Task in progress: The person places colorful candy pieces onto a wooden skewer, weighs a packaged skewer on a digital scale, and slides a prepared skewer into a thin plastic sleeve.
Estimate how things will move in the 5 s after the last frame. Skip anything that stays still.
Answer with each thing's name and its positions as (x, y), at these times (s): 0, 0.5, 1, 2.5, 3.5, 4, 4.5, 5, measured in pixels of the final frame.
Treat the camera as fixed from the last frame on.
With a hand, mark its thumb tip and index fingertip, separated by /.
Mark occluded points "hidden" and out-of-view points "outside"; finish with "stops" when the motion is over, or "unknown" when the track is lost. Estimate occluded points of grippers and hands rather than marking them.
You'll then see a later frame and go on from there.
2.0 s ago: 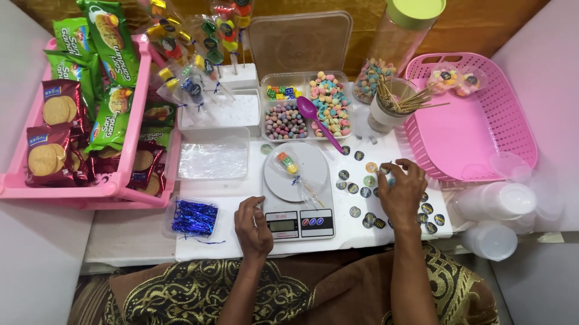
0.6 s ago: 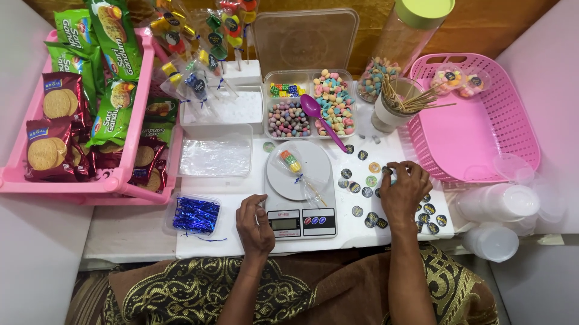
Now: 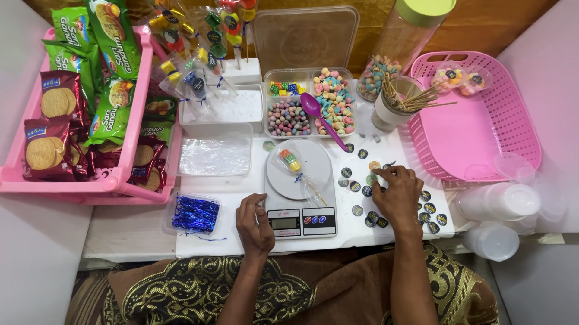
green round sticker: (370, 180) (373, 180) (373, 179) (291, 150) (291, 157) (295, 160) stops
right hand: (376, 183)/(374, 173) (376, 185)/(372, 181) (378, 183)/(377, 180) (296, 159)/(292, 152) (291, 160)/(293, 158) stops

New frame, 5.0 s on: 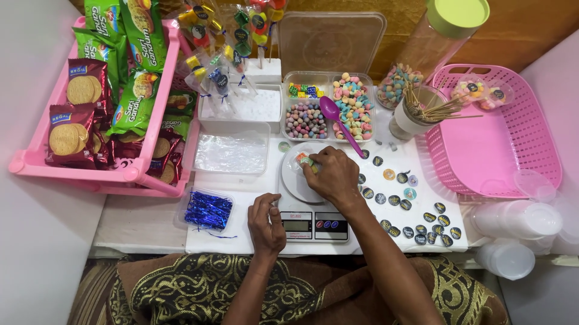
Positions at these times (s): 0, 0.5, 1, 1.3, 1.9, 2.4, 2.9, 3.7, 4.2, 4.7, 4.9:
green round sticker: (313, 164) hidden hidden hidden hidden hidden (313, 156) (311, 160) (314, 158) (372, 179) (372, 181)
right hand: (307, 165)/(311, 157) (309, 162)/(310, 158) (311, 165)/(313, 165) (313, 165)/(314, 167) (310, 166)/(314, 164) (307, 166)/(315, 162) (315, 159)/(318, 156) (313, 166)/(312, 157) (320, 163)/(320, 159) (380, 180)/(380, 179) (376, 182)/(378, 176)

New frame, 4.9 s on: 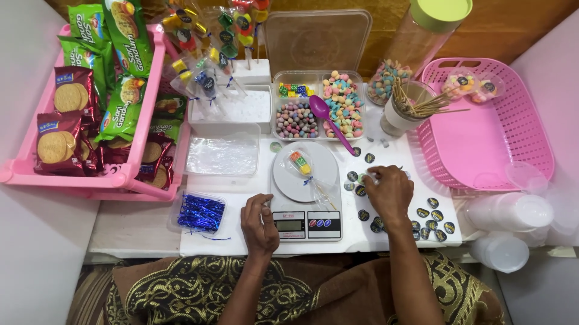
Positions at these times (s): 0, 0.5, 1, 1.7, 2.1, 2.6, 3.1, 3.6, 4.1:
lavender round sticker: hidden hidden hidden (405, 173) (406, 173) (404, 175) (391, 166) (318, 158) (386, 156)
right hand: (368, 179)/(370, 173) (390, 174)/(387, 169) (408, 181)/(407, 174) (405, 180)/(408, 171) (406, 179)/(409, 171) (409, 177)/(410, 175) (397, 167)/(394, 159) (322, 158)/(321, 153) (390, 157)/(388, 150)

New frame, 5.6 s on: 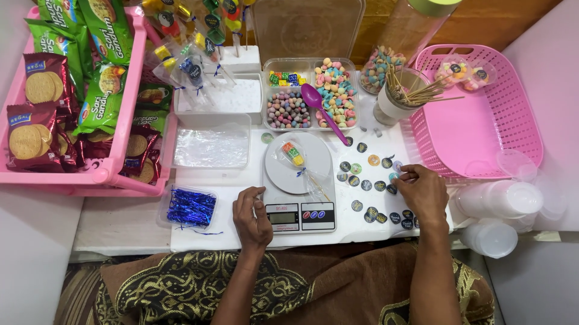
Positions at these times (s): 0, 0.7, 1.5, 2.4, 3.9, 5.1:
black round sticker: (366, 185) (366, 185) (366, 185) (366, 185) (369, 185) (303, 151)
right hand: (396, 184)/(402, 173) (403, 179)/(406, 166) (394, 195)/(395, 187) (398, 191)/(396, 185) (372, 185)/(369, 185) (307, 153)/(309, 148)

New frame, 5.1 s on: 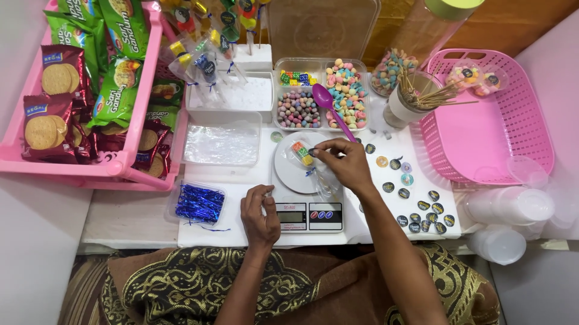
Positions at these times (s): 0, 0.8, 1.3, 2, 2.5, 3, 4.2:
wrapped candy skewer: (308, 162) (308, 162) (301, 166) (317, 197) (320, 202) (318, 208) (322, 213)
black round sticker: (312, 152) (302, 147) (300, 161) (313, 192) (315, 197) (315, 199) (320, 203)
left hand: (266, 195)/(275, 187) (267, 194)/(275, 187) (269, 194)/(276, 188) (276, 197)/(272, 184) (315, 203)/(311, 190) (316, 204)/(313, 194) (323, 207)/(322, 203)
right hand: (317, 154)/(318, 148) (303, 153)/(311, 141) (303, 165)/(307, 157) (323, 185)/(328, 175) (327, 193)/(321, 190) (323, 202)/(318, 194) (325, 198)/(333, 186)

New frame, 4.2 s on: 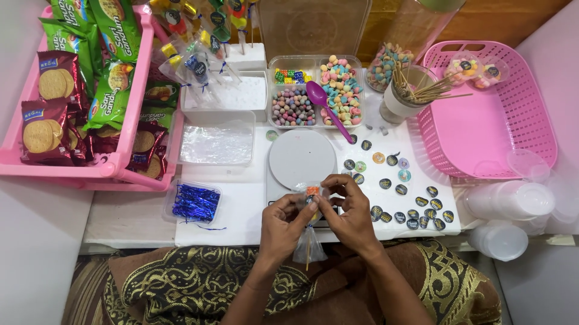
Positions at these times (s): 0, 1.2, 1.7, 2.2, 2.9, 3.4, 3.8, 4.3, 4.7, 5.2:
wrapped candy skewer: (311, 209) (309, 212) (311, 212) (314, 213) (311, 212) (315, 216) (328, 208) (323, 202) (266, 137) (215, 63)
black round sticker: (312, 200) (311, 202) (311, 202) (314, 204) (313, 204) (317, 206) (331, 199) (327, 195) (268, 136) (218, 60)
left hand: (315, 204)/(314, 200) (303, 194)/(313, 207) (316, 205)/(315, 203) (319, 208)/(318, 207) (309, 205)/(313, 204) (316, 208)/(318, 208) (322, 229)/(321, 220) (322, 230)/(315, 224) (284, 156)/(278, 150) (230, 77)/(224, 78)
right hand: (317, 195)/(324, 182) (317, 207)/(325, 176) (316, 205)/(325, 176) (321, 201)/(328, 176) (317, 206)/(325, 177) (320, 204)/(329, 175) (341, 188)/(345, 169) (345, 184)/(345, 168) (363, 173)/(353, 166) (352, 176)/(343, 169)

